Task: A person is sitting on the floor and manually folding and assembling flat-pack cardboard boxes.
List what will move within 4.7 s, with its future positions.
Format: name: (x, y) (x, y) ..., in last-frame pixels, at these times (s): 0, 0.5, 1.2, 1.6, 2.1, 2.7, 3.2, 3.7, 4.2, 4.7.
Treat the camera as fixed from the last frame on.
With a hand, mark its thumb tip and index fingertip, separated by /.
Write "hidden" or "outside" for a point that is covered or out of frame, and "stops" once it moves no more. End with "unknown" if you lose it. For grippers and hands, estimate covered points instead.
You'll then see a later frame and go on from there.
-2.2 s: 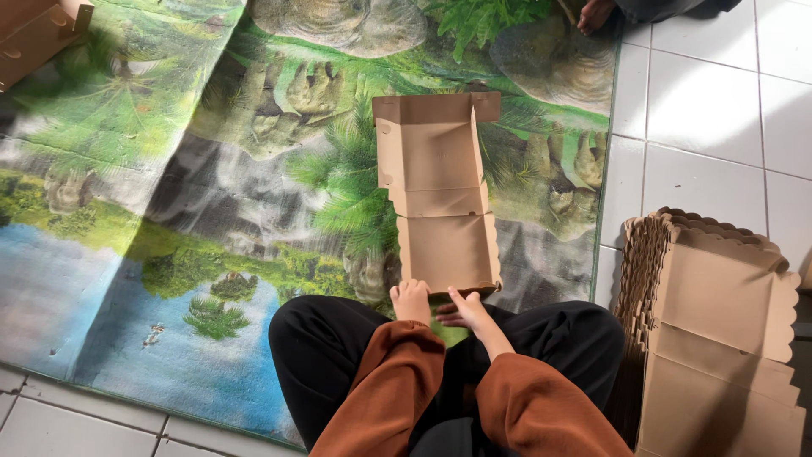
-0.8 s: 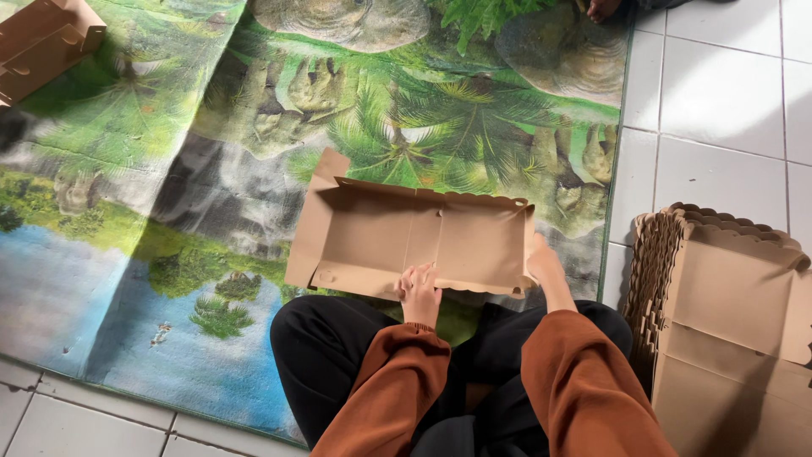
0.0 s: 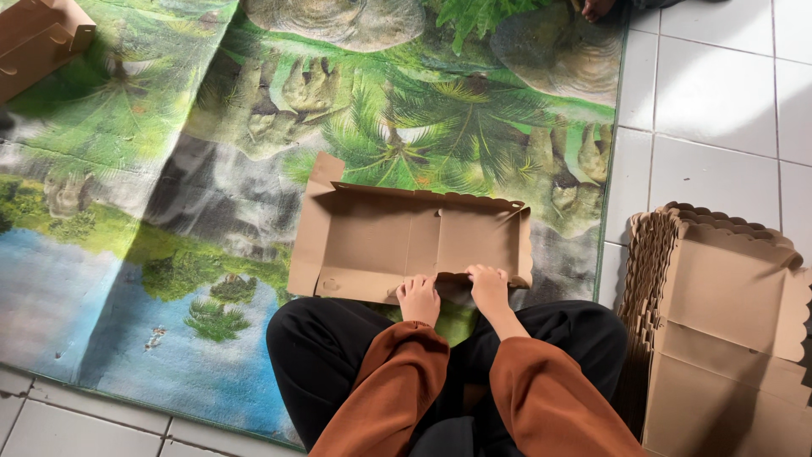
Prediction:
brown cardboard box with scalloped lid: (414, 241) (413, 242) (413, 240) (414, 240) (413, 239) (413, 239) (431, 234) (430, 235) (428, 231) (435, 225)
left hand: (435, 293)/(435, 280) (451, 301)/(450, 274) (443, 299)/(449, 272) (448, 304)/(449, 272) (448, 303)/(449, 272) (448, 302)/(448, 272) (420, 293)/(420, 280) (415, 300)/(417, 283) (424, 292)/(431, 264) (410, 235)/(418, 225)
right hand: (471, 275)/(466, 276) (465, 279)/(466, 264) (481, 303)/(468, 272) (495, 296)/(488, 272) (505, 295)/(499, 273) (502, 296)/(498, 271) (511, 279)/(517, 250) (452, 299)/(441, 281) (451, 290)/(434, 261) (463, 291)/(440, 257)

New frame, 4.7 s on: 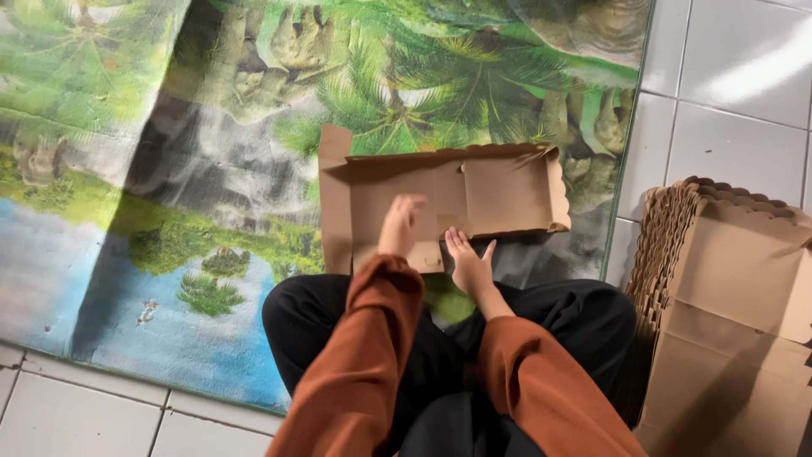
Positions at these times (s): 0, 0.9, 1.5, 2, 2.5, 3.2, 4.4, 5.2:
brown cardboard box with scalloped lid: (441, 199) (455, 195) (472, 191) (474, 192) (471, 193) (473, 192) (476, 162) (450, 165)
left hand: (415, 211)/(423, 200) (384, 167)/(391, 165) (418, 260)/(422, 253) (404, 254)/(423, 244) (400, 221)/(410, 219) (363, 202)/(356, 205) (412, 248)/(390, 261) (396, 265)/(394, 265)
right hand: (469, 269)/(446, 233) (425, 249)/(411, 249) (439, 254)/(426, 226) (450, 249)/(449, 227) (313, 374)/(330, 381) (423, 257)/(423, 239) (501, 249)/(510, 236) (499, 239)/(514, 223)

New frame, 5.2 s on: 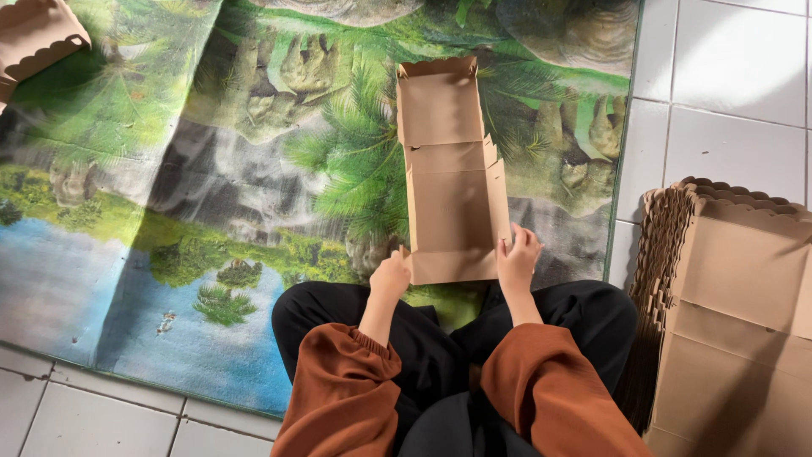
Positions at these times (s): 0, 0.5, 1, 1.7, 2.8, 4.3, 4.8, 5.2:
left hand: (401, 269)/(399, 270) (420, 272)/(412, 264) (409, 280)/(407, 265) (418, 250)/(410, 256) (421, 263)/(418, 264) (430, 263)/(423, 266) (434, 264)/(424, 265) (434, 258)/(429, 259)
right hand: (500, 241)/(514, 225) (440, 279)/(430, 258) (440, 284)/(414, 249) (418, 297)/(420, 261) (431, 257)/(439, 259) (435, 263)/(437, 255) (435, 262)/(434, 255) (441, 266)/(436, 256)

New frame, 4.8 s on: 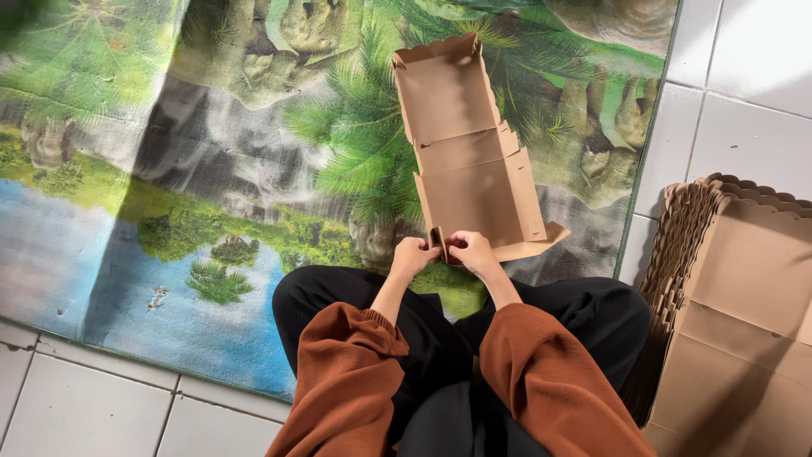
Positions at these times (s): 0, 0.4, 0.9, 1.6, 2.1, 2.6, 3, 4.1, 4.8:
brown cardboard box with scalloped lid: (462, 157) (463, 157) (466, 159) (462, 161) (458, 170) (454, 172) (450, 168) stops
left hand: (443, 251)/(432, 251) (445, 247)/(439, 247) (444, 252)/(437, 246) (416, 245)/(415, 247) (422, 240)/(406, 228) (459, 288)/(465, 275) (462, 285)/(461, 285) (455, 268)/(453, 268) (457, 268)/(457, 267)
right hand: (445, 251)/(444, 243) (451, 254)/(445, 242) (486, 234)/(478, 225) (509, 242)/(524, 244) (474, 262)/(490, 269) (468, 267)/(483, 275) (484, 257)/(492, 266) (461, 264)/(468, 268) (456, 262)/(464, 269)

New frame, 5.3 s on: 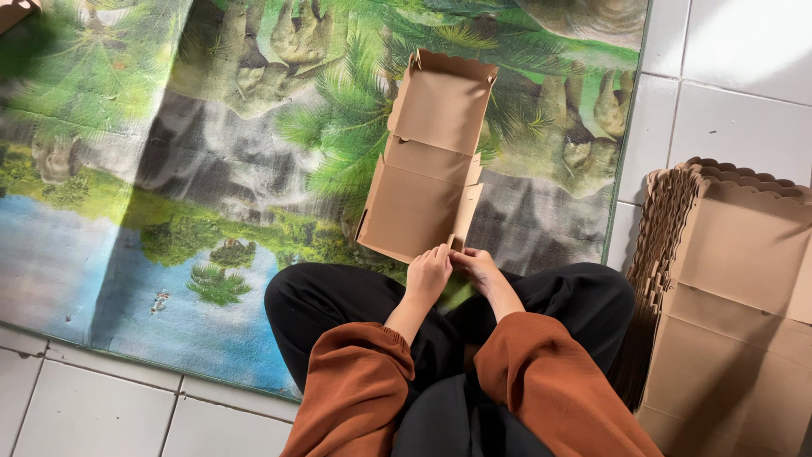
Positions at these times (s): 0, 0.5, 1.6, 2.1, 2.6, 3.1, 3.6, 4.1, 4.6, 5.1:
brown cardboard box with scalloped lid: (428, 163) (429, 163) (437, 166) (442, 171) (446, 178) stops
left hand: (446, 259)/(444, 259) (446, 258)/(444, 259) (448, 266)/(461, 259) (406, 254)/(387, 233) (410, 251)/(408, 242) (405, 264)/(405, 245) stops
right hand: (445, 254)/(448, 253) (450, 253)/(458, 252) (476, 249)/(482, 251) (480, 252)/(496, 250) (500, 258)/(498, 256) (497, 265)/(495, 258) (498, 264)/(500, 247) stops

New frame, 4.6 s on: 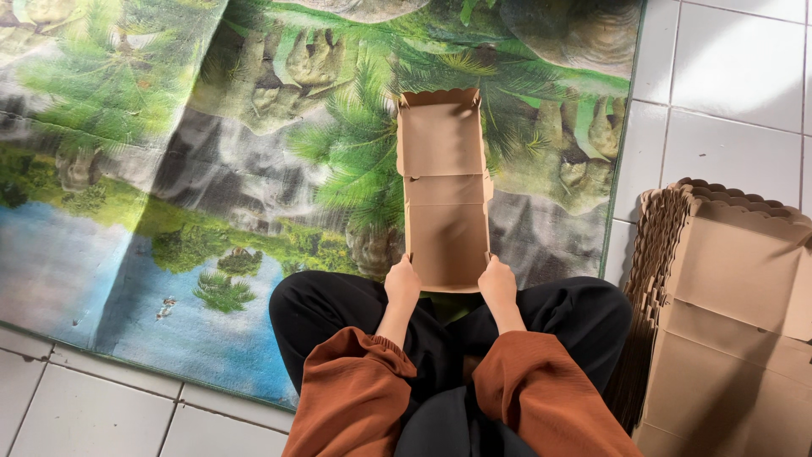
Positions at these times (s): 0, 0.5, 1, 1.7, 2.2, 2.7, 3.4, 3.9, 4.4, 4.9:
left hand: (408, 270)/(404, 255) (408, 272)/(404, 256) (413, 266)/(393, 255) (402, 206)/(397, 213) (394, 213)/(394, 214) (384, 209)/(390, 205) (390, 209)/(392, 201) (394, 198)/(393, 196) (404, 203)/(396, 201) (401, 202)/(395, 200)
right hand: (493, 273)/(496, 260) (491, 275)/(494, 257) (480, 266)/(504, 249) (442, 219)/(431, 212) (393, 192)/(409, 189) (418, 191)/(420, 187) (409, 214)/(413, 212) (411, 211)/(413, 205) stops

